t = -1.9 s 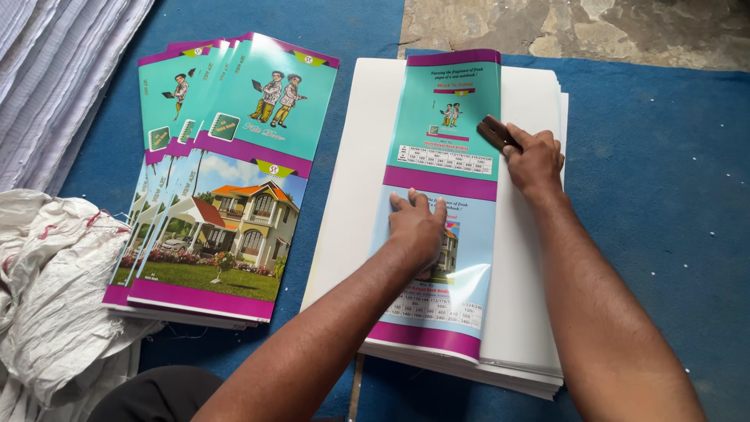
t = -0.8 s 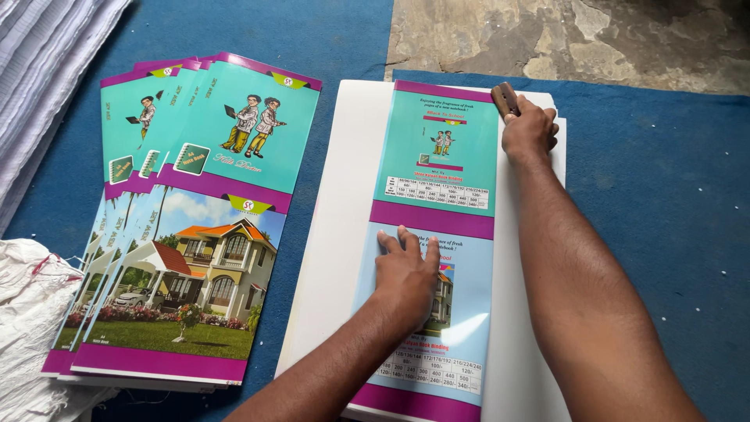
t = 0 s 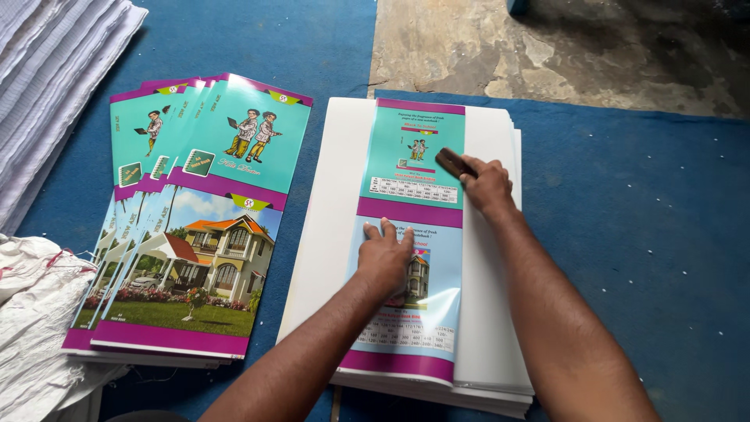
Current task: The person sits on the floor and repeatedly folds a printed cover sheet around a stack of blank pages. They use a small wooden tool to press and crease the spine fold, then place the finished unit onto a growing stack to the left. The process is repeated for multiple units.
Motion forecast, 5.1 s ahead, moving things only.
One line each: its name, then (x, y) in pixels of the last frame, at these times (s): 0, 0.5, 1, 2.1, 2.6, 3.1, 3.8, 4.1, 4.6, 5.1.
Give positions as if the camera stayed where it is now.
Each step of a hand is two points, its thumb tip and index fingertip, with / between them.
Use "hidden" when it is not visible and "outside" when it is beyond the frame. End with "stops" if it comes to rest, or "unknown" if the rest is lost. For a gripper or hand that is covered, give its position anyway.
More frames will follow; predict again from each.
small wooden creasing tool: (457, 165) (456, 205) (456, 255) (458, 366) (549, 308) (577, 326) (579, 318) stops
printed cover sheet with pages: (410, 223) (411, 222) (415, 223) (418, 229) (422, 224) (420, 230) (400, 218) (394, 216) (352, 182) (277, 189)
left hand: (394, 303)/(409, 224) (399, 289)/(408, 227) (402, 277)/(404, 236) (401, 277)/(399, 242) (412, 290)/(413, 279) (470, 323)/(435, 265) (410, 291)/(403, 263) (393, 278)/(391, 261) (337, 232)/(328, 231) (221, 215)/(226, 191)
right hand: (461, 178)/(464, 158) (462, 217)/(461, 195) (464, 265)/(459, 240) (476, 364)/(456, 347) (540, 302)/(542, 288) (568, 307)/(586, 292) (506, 310)/(542, 293) stops

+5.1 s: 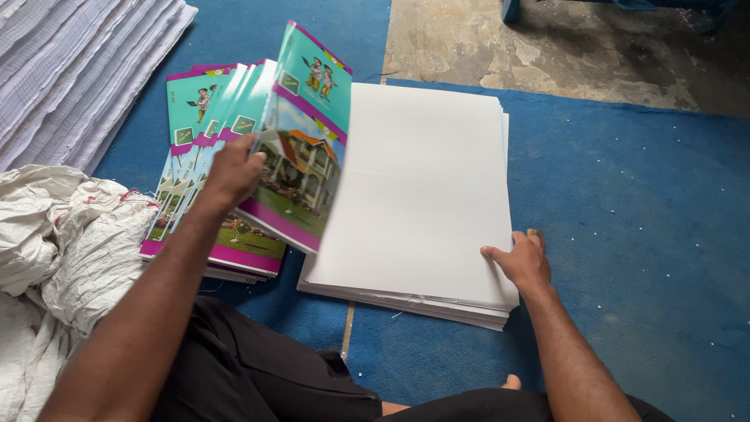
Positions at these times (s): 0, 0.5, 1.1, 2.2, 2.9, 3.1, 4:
printed cover sheet with pages: (302, 138) (270, 150) (260, 157) (259, 150) stops
printed cover sheet with pages: (416, 188) (416, 188) (416, 188) (419, 182) (421, 178) (421, 177) (441, 180)
left hand: (260, 154)/(263, 140) (213, 181)/(217, 171) (209, 208)/(193, 187) (336, 246)/(317, 219) (321, 215)/(312, 221) (320, 217)/(324, 226) (357, 227)/(340, 238)
right hand: (482, 251)/(514, 239) (481, 251)/(514, 239) (484, 250)/(506, 245) (484, 250)/(509, 243) (509, 228)/(514, 226) (511, 230)/(515, 226) (527, 230)/(538, 214)

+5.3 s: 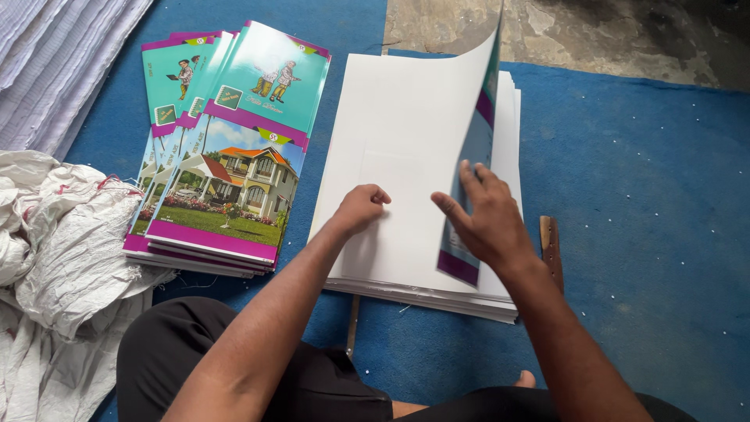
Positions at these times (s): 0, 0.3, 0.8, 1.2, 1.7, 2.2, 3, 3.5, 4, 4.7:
printed cover sheet with pages: (451, 170) (445, 145) (424, 136) (417, 136) (417, 138) (414, 142) (412, 148) (412, 148) (412, 149) (407, 151)
left hand: (385, 211)/(388, 201) (385, 183)/(385, 197) (383, 169)/(384, 180) (380, 173)/(381, 178) (375, 173)/(370, 182) (372, 186)/(353, 183) (352, 184)/(351, 183) (349, 184)/(351, 184) (347, 186)/(355, 192) (394, 207)/(382, 169)
right hand: (436, 198)/(469, 169) (409, 202)/(428, 170) (379, 207)/(389, 184) (403, 184)/(407, 163) (410, 168)/(435, 130) (403, 170)/(428, 133) (398, 176)/(422, 141) (397, 176)/(421, 142) (396, 176)/(420, 143) (403, 167)/(416, 145)

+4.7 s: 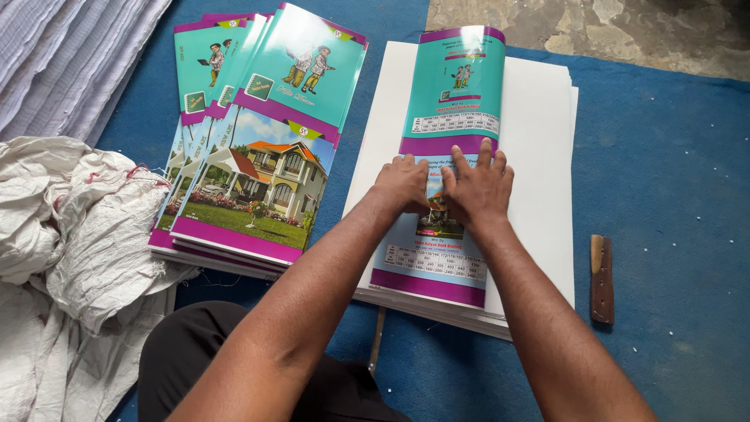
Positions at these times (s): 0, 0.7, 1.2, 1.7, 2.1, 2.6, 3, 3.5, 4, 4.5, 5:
small wooden creasing tool: (601, 280) (601, 280) (601, 280) (601, 280) (601, 280) (601, 268) (597, 200) (501, 181) (496, 152) (496, 123) (497, 94)
left hand: (431, 214)/(419, 172) (424, 214)/(447, 165) (420, 214)/(447, 165) (436, 219)/(440, 167) (436, 221)/(442, 164) (436, 220)/(441, 166) (436, 221)/(440, 167) (432, 218)/(440, 161) stops
right hand: (443, 171)/(458, 147) (445, 178)/(461, 147) (446, 179)/(461, 150) (488, 183)/(491, 171) (589, 236)/(601, 238) (584, 281)/(607, 283) (595, 220)/(599, 208) (510, 196)/(501, 170) (508, 170)/(497, 149) (506, 142)/(502, 120) (504, 118)/(507, 96)

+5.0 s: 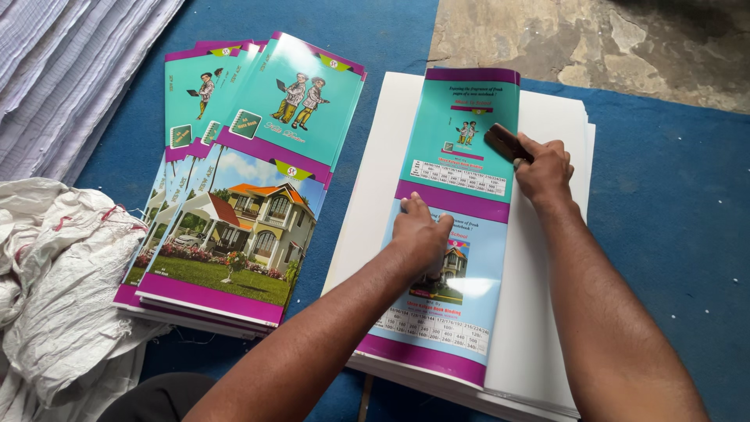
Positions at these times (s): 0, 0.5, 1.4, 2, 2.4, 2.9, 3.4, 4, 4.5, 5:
small wooden creasing tool: (509, 145) (514, 116) (518, 102) (508, 148) (505, 179) (505, 205) (505, 250) (505, 271) (503, 248) (497, 261)
left hand: (430, 273)/(444, 214) (430, 263)/(443, 211) (428, 264)/(439, 214) (433, 280)/(443, 213) (430, 272)/(440, 210) (432, 256)/(455, 232) (437, 260)/(458, 241) (460, 304)/(461, 246) (462, 295)/(460, 237) (463, 292)/(457, 231)
right hand: (516, 164)/(520, 139) (517, 136)/(528, 114) (518, 124)/(527, 103) (513, 162)/(515, 139) (512, 189)/(509, 165) (512, 210)/(508, 186) (510, 244)/(506, 218) (512, 262)/(507, 235) (511, 246)/(506, 217) (507, 254)/(500, 229)

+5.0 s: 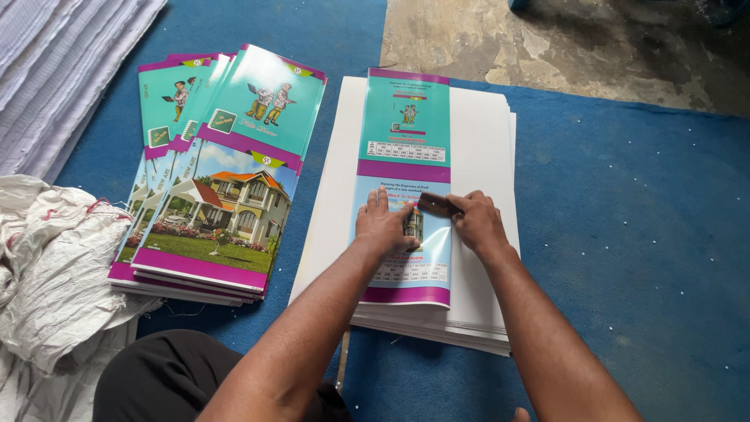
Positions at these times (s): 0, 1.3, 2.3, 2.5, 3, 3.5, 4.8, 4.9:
small wooden creasing tool: (441, 206) (442, 252) (447, 307) (466, 296) (542, 287) hidden (563, 311) (563, 311)
printed cover sheet with pages: (404, 179) (407, 184) (408, 176) (410, 182) (411, 189) (406, 184) (382, 143) (376, 132)
left hand: (421, 248)/(413, 201) (405, 239)/(416, 202) (407, 244)/(412, 220) (424, 277)/(423, 243) (446, 311)/(417, 248) (433, 309)/(403, 242) (353, 209)/(350, 207) (338, 199)/(333, 196)
right hand: (455, 216)/(448, 197) (459, 257)/(447, 241) (462, 309)/(446, 289) (479, 302)/(469, 286) (544, 288)/(544, 273) (522, 270)/(530, 253) (501, 284)/(520, 262) (502, 284)/(520, 262)

